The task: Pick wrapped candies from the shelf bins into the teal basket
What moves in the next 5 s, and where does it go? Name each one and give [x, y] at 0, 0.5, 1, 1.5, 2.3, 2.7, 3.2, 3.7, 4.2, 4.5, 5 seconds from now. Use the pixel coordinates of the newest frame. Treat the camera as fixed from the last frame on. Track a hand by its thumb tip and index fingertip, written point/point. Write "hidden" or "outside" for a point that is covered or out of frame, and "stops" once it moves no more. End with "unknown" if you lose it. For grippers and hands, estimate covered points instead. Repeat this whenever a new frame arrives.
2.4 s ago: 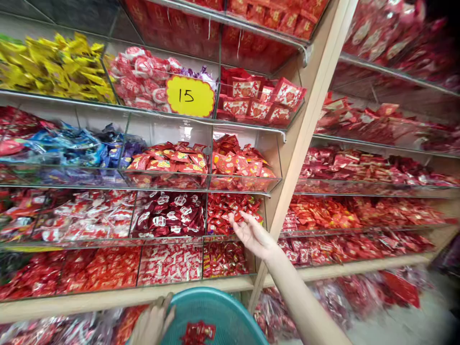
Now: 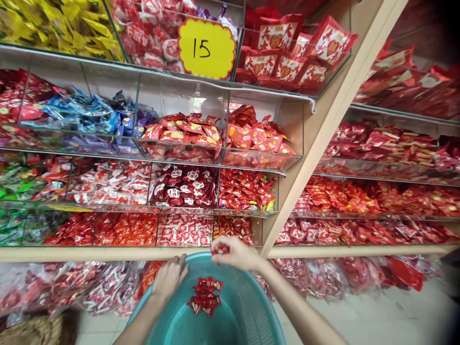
teal plastic basket: [208, 309] [205, 307] [205, 309] [205, 309] [208, 293] [209, 289] stops
first handful of red wrapped candies: [221, 249] [204, 284] [204, 284] [203, 284] hidden hidden hidden hidden hidden hidden hidden
second handful of red wrapped candies: hidden hidden hidden hidden hidden hidden [255, 190] [249, 187] [241, 191] [246, 190] [258, 193]
right hand: [212, 259]/[211, 254] [204, 290]/[200, 281] [205, 291]/[199, 272] [209, 291]/[201, 279] [232, 205]/[233, 204] [232, 202]/[236, 201] [251, 183]/[252, 188] [242, 186]/[245, 183] [237, 194]/[234, 192] [240, 186]/[236, 186] [260, 179]/[260, 184]

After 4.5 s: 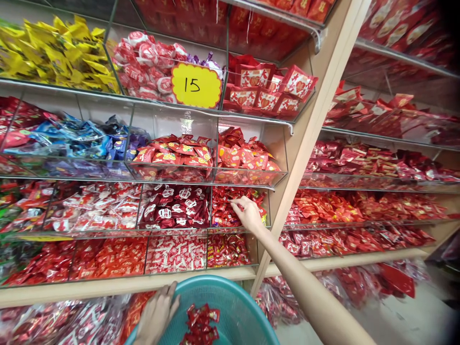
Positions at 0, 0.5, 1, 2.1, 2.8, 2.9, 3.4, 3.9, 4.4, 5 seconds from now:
teal plastic basket: [206, 318] [206, 319] [205, 320] [203, 329] outside outside outside outside outside outside
second handful of red wrapped candies: [239, 207] [251, 209] [242, 212] [233, 228] [212, 302] [211, 301] [205, 306] [201, 310] [195, 322] [200, 315]
right hand: [233, 203]/[229, 203] [252, 196]/[253, 200] [235, 214]/[236, 208] [237, 218]/[237, 223] [209, 306]/[206, 301] [211, 304]/[206, 301] [207, 303]/[199, 299] [195, 311]/[196, 306] [200, 326]/[192, 318] [200, 316]/[194, 300]

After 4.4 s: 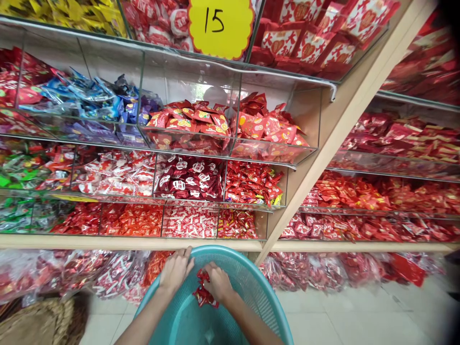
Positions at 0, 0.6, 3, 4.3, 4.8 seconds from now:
teal plastic basket: [213, 305] [213, 306] [226, 267] [209, 296] [208, 299]
small bunch of red wrapped candies: hidden hidden [276, 203] [211, 272] [214, 279]
right hand: [209, 281]/[202, 275] [209, 274]/[204, 261] [272, 200]/[270, 197] [212, 269]/[216, 268] [217, 286]/[218, 278]

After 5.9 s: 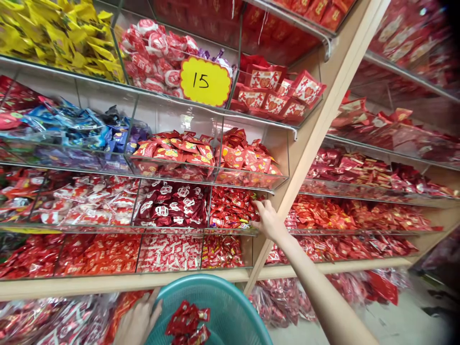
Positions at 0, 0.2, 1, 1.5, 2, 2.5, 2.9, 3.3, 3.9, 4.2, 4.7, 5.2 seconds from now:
teal plastic basket: [206, 316] [205, 314] [205, 314] [204, 316] [200, 329] outside stops
red wrapped candy: hidden hidden [252, 206] [255, 204] [237, 234] [197, 312] [189, 315] hidden hidden hidden hidden hidden
left hand: [157, 301]/[159, 288] [157, 302]/[158, 288] [155, 303]/[158, 290] [156, 303]/[159, 288] [159, 301]/[160, 288] [182, 293]/[190, 296] [183, 305]/[184, 310] [182, 308]/[183, 312] [181, 307]/[178, 298] [190, 306]/[188, 323] [188, 306]/[184, 319] [185, 303]/[178, 321]
right hand: [253, 219]/[252, 202] [252, 220]/[249, 198] [252, 210]/[252, 206] [254, 206]/[254, 203] [240, 239]/[240, 235] [198, 303]/[197, 305] [194, 309]/[192, 310] [202, 301]/[201, 302] [201, 303]/[201, 305] [198, 306]/[198, 308] [197, 306]/[196, 307] [200, 308]/[203, 306]

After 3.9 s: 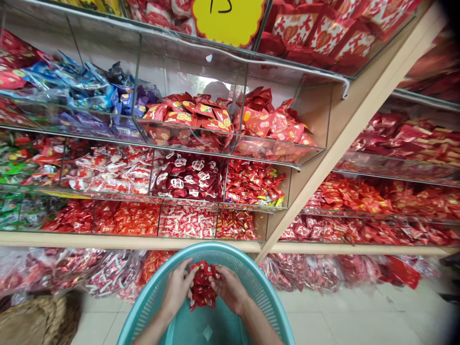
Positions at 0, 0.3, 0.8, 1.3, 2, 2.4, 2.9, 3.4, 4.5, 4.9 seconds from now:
teal plastic basket: [206, 303] [206, 303] [206, 303] [206, 303] [206, 303] [207, 300] [213, 286] [218, 280] stops
left hand: [198, 267]/[194, 259] [206, 267]/[204, 279] [204, 267]/[200, 276] [201, 264]/[195, 277] [200, 266]/[201, 265] [194, 254]/[195, 238] [183, 255]/[185, 246] [182, 258]/[184, 249] [180, 261]/[182, 250] [174, 263]/[182, 252]
right hand: [215, 265]/[215, 267] [213, 268]/[213, 269] [212, 268]/[211, 268] [214, 270]/[217, 268] [211, 270]/[212, 271] [212, 269]/[213, 269] [220, 255]/[219, 251] [257, 185]/[256, 175] [249, 181]/[244, 174] [249, 178]/[247, 169]

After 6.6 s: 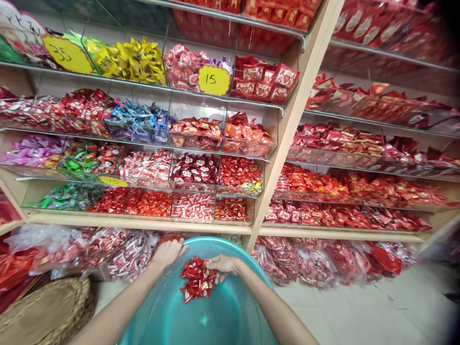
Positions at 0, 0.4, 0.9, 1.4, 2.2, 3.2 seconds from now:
teal plastic basket: [201, 299] [203, 296] [203, 296] [204, 284] [209, 274] [207, 285]
small red wrapped candy: hidden [215, 263] [219, 264] [220, 241] [228, 181] hidden
left hand: [187, 244]/[181, 242] [190, 241]/[185, 240] [187, 250]/[182, 252] [183, 249]/[180, 249] [186, 240]/[184, 237] [193, 238]/[187, 238]
right hand: [204, 265]/[208, 273] [214, 259]/[218, 262] [214, 255]/[218, 261] [215, 239]/[214, 242] [228, 182]/[225, 181] [212, 229]/[212, 229]

